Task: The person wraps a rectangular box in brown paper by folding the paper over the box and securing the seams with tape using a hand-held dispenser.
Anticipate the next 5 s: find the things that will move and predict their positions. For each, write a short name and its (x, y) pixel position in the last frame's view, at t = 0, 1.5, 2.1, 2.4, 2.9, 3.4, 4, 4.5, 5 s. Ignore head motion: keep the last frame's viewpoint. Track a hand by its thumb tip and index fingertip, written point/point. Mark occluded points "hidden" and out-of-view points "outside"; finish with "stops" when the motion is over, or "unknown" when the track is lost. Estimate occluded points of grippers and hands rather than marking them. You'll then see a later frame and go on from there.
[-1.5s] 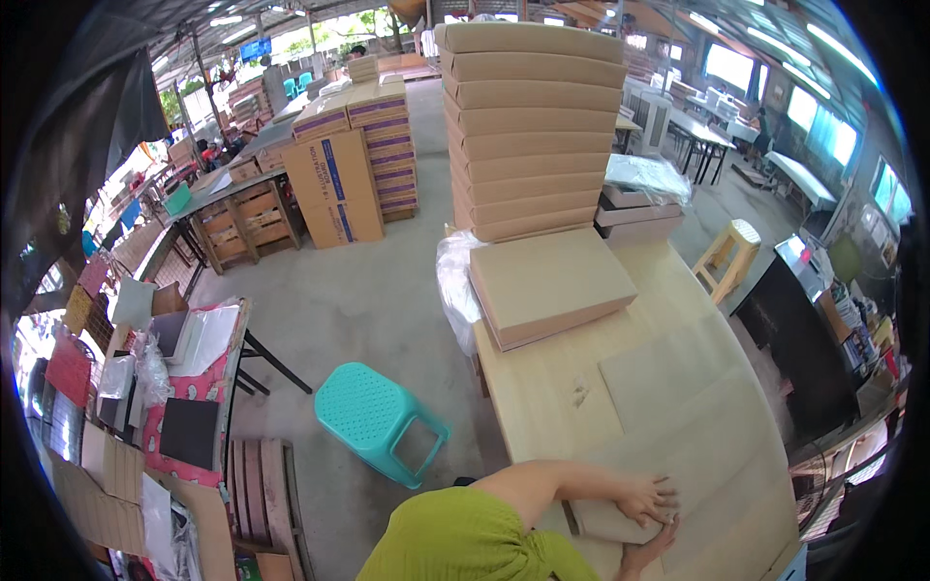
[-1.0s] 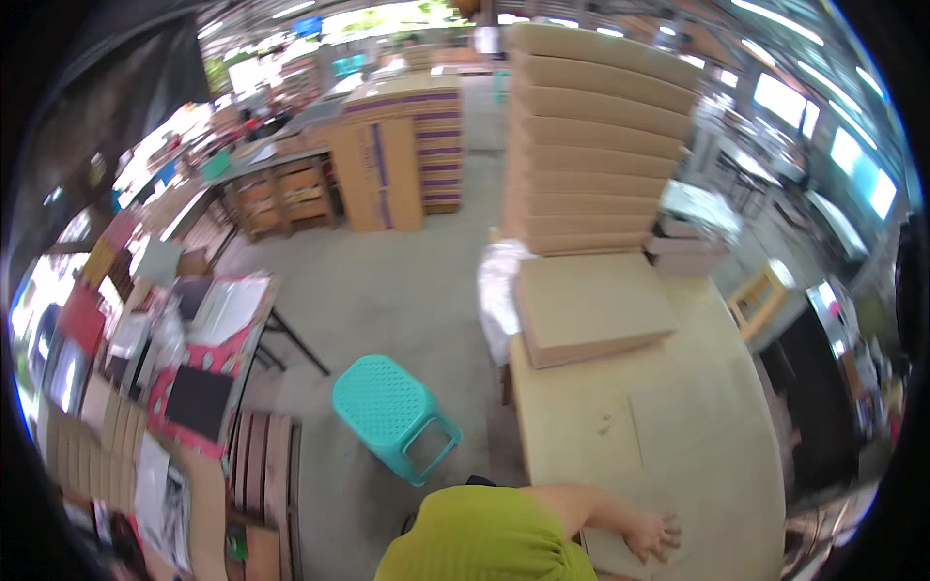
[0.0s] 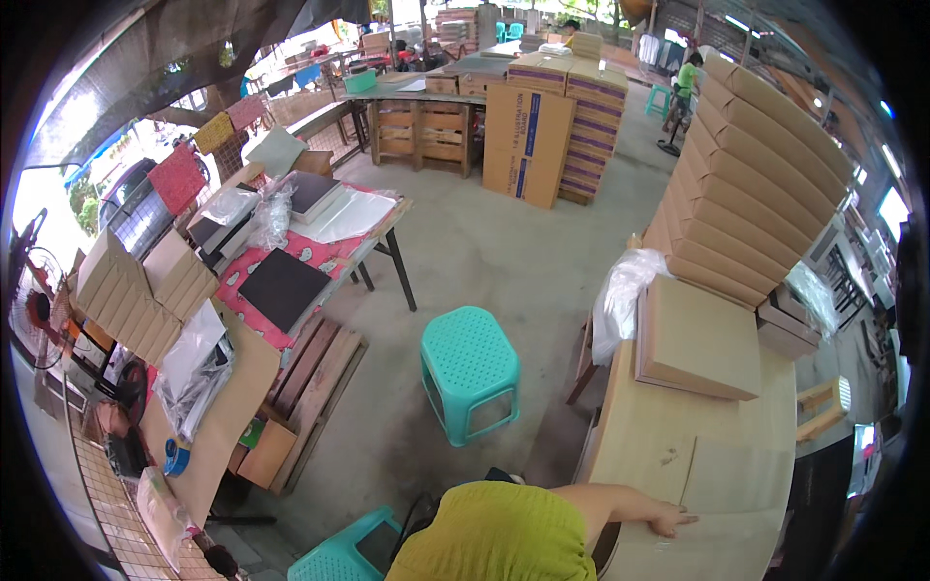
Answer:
box wrapped in brown paper: (697, 549) (700, 555) (693, 556) (684, 562) (689, 563) (690, 568) stops
left hand: (669, 540)/(697, 513) (620, 521)/(644, 565) (633, 530)/(649, 563) (631, 530)/(654, 563) (625, 531)/(657, 562) (628, 534)/(658, 563) (633, 530)/(651, 553) (618, 552)/(645, 562) outside
right hand: (642, 551)/(656, 551) (586, 520)/(584, 530) (596, 556)/(594, 580) (609, 566)/outside (573, 550)/(580, 567) (602, 508)/(620, 537) (553, 537)/(576, 569) (535, 552)/(581, 567) outside

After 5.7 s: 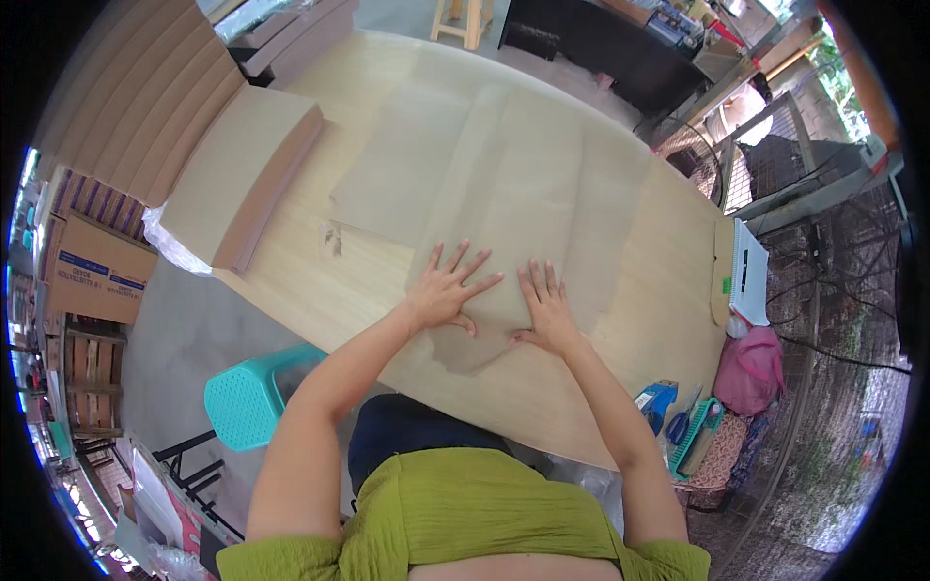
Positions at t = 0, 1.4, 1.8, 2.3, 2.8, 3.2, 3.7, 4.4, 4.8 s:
box wrapped in brown paper: (509, 211) (498, 202) (501, 199) (492, 202) (498, 203) (499, 202) (495, 208) (486, 232) (483, 227)
left hand: (473, 335)/(502, 276) (452, 311)/(484, 269) (454, 311)/(481, 271) (434, 363)/(457, 325) (438, 349)/(455, 319) (446, 323)/(443, 317) (406, 307)/(421, 278) (433, 318)/(432, 306) (434, 318)/(433, 307)
right hand: (514, 339)/(523, 269) (497, 326)/(508, 266) (495, 327)/(507, 263) (494, 334)/(499, 287) (504, 358)/(497, 328) (500, 341)/(505, 320) (497, 322)/(491, 319) (484, 352)/(490, 329) (493, 350)/(501, 321)

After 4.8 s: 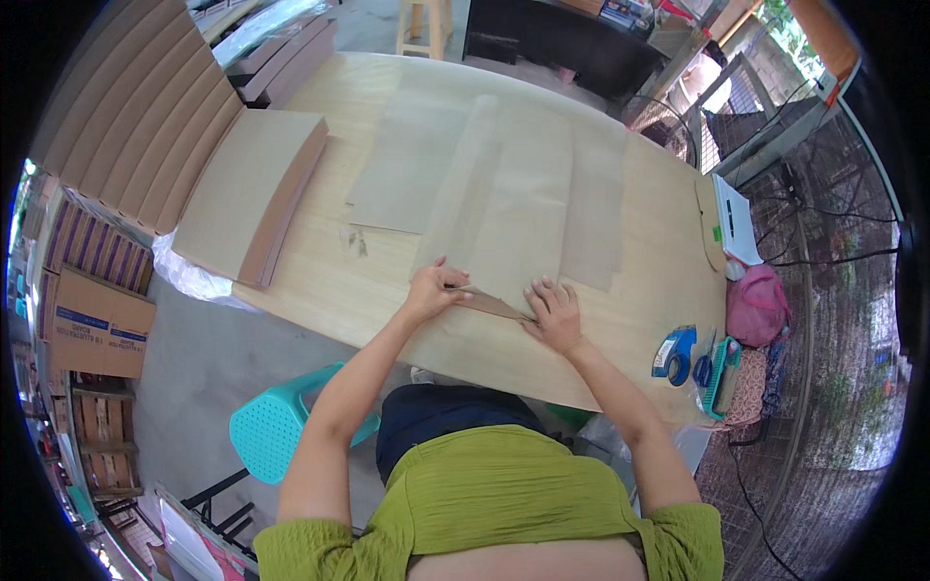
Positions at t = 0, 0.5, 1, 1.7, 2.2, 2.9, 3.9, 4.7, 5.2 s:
blue tape dispenser: (674, 354) (674, 354) (674, 354) (678, 339) (584, 269) (476, 258) (463, 263) (466, 262) (451, 261)
left hand: (469, 297)/(466, 288) (456, 288)/(453, 279) (452, 293)/(389, 276) (445, 282)/(387, 272) (455, 281)/(392, 272) (460, 282)/(398, 272) (461, 280)/(396, 271) (410, 241)/(398, 231) (463, 277)/(401, 276)
right hand: (527, 321)/(531, 291) (485, 294)/(493, 276) (483, 288)/(494, 285) (657, 347)/(698, 337) (585, 300)/(595, 253) (490, 261)/(461, 238) (493, 280)/(468, 239) (498, 283)/(474, 242) (486, 278)/(460, 238)

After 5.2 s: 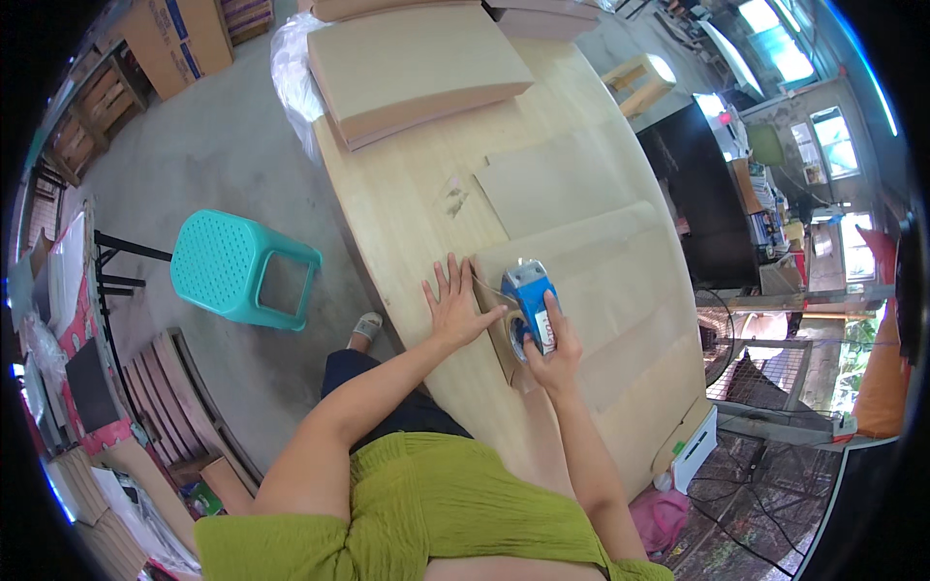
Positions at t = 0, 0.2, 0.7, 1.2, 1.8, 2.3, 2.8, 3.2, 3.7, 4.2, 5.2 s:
box wrapped in brown paper: (584, 288) (584, 290) (583, 285) (583, 296) (577, 281) (575, 286) (560, 316) (544, 325) (582, 332) (563, 321) (574, 321)
blue tape dispenser: (530, 305) (523, 290) (533, 309) (565, 391) (575, 444) (577, 478) stops
left hand: (507, 312)/(461, 260) (506, 313)/(464, 259) (500, 315)/(464, 261) (508, 320)/(505, 277) (520, 393)/(553, 362) (530, 243)/(534, 205) (518, 379)/(527, 352) (584, 304)/(583, 288) (548, 340)/(558, 309) (513, 457)/(517, 423) (557, 393)/(585, 384)
right hand: (532, 337)/(550, 292) (528, 314)/(541, 267) (535, 319)/(536, 280) (567, 403)/(562, 369) (566, 449)/(578, 424) (559, 466)/(588, 457) (580, 375)/(587, 372) (537, 409)/(520, 395) (600, 360)/(623, 357) (558, 422)/(578, 374) (535, 395)/(585, 395)

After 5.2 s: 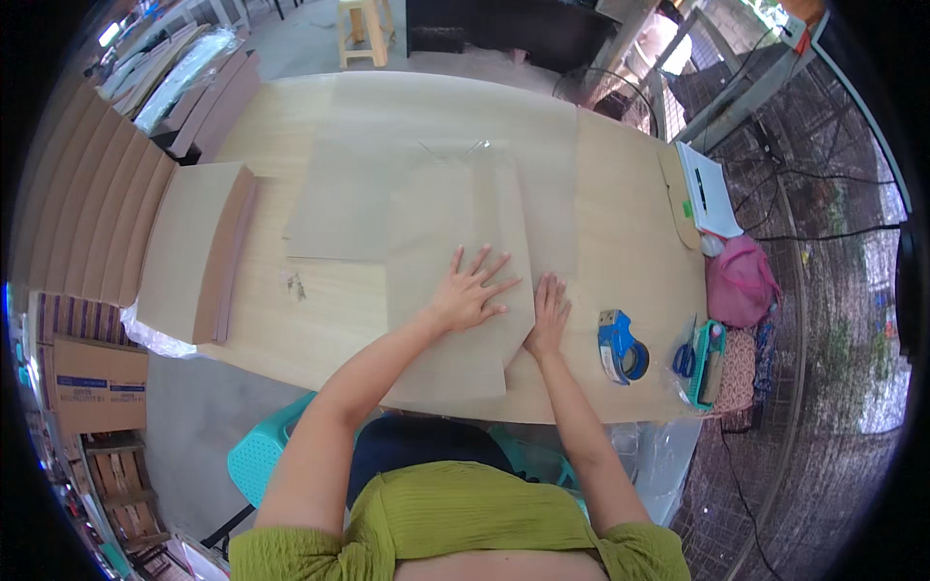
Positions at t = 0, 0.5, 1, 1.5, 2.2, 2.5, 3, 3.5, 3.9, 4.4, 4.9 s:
left hand: (503, 311)/(517, 279) (509, 311)/(523, 277) (509, 310)/(522, 277) (424, 351)/(476, 305) (409, 345)/(446, 320) (410, 339)/(450, 320) (412, 335)/(449, 320) (409, 344)/(444, 322) (418, 343)/(444, 324) (413, 336)/(446, 329) (441, 330)/(456, 289)
right hand: (511, 319)/(543, 277) (427, 406)/(432, 386) (514, 337)/(512, 339) (454, 415)/(454, 401) (455, 367)/(473, 358) (475, 346)/(493, 341) (461, 408)/(477, 397) (434, 422)/(470, 387) (421, 359)/(416, 354) (495, 378)/(487, 389) (570, 334)/(565, 319)

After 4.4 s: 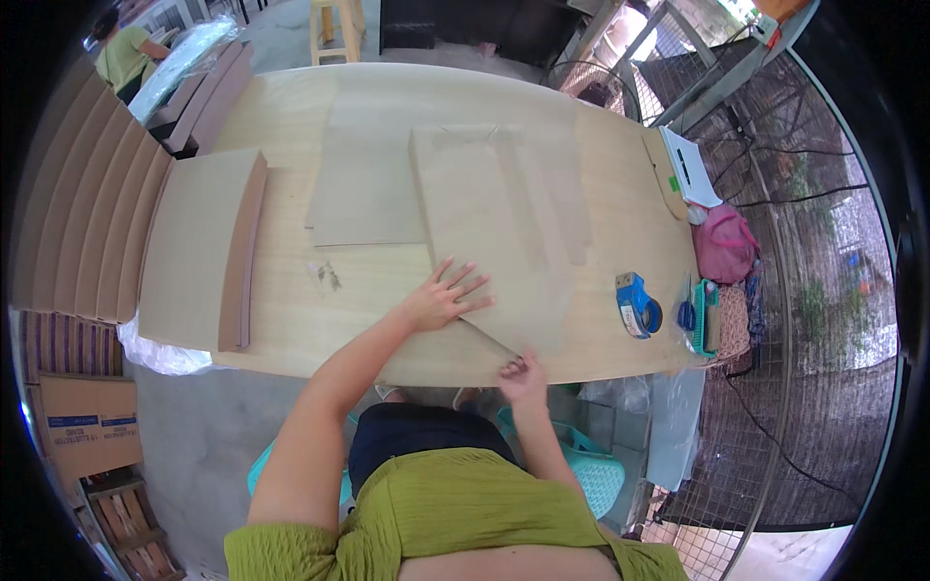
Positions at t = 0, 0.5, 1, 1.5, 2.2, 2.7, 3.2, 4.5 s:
box wrapped in brown paper: (482, 225) (487, 225) (489, 223) (488, 214) (487, 214) (482, 207) (487, 212) (507, 199)
left hand: (456, 312)/(493, 300) (488, 300)/(498, 260) (495, 323)/(486, 254) (486, 310)/(487, 249) (461, 305)/(474, 253) (456, 306)/(469, 257) (477, 353)/(480, 309) (491, 296)/(477, 278)
right hand: (533, 344)/(528, 355) (605, 291)/(597, 279) (535, 300)/(521, 242) (526, 298)/(519, 245) unknown

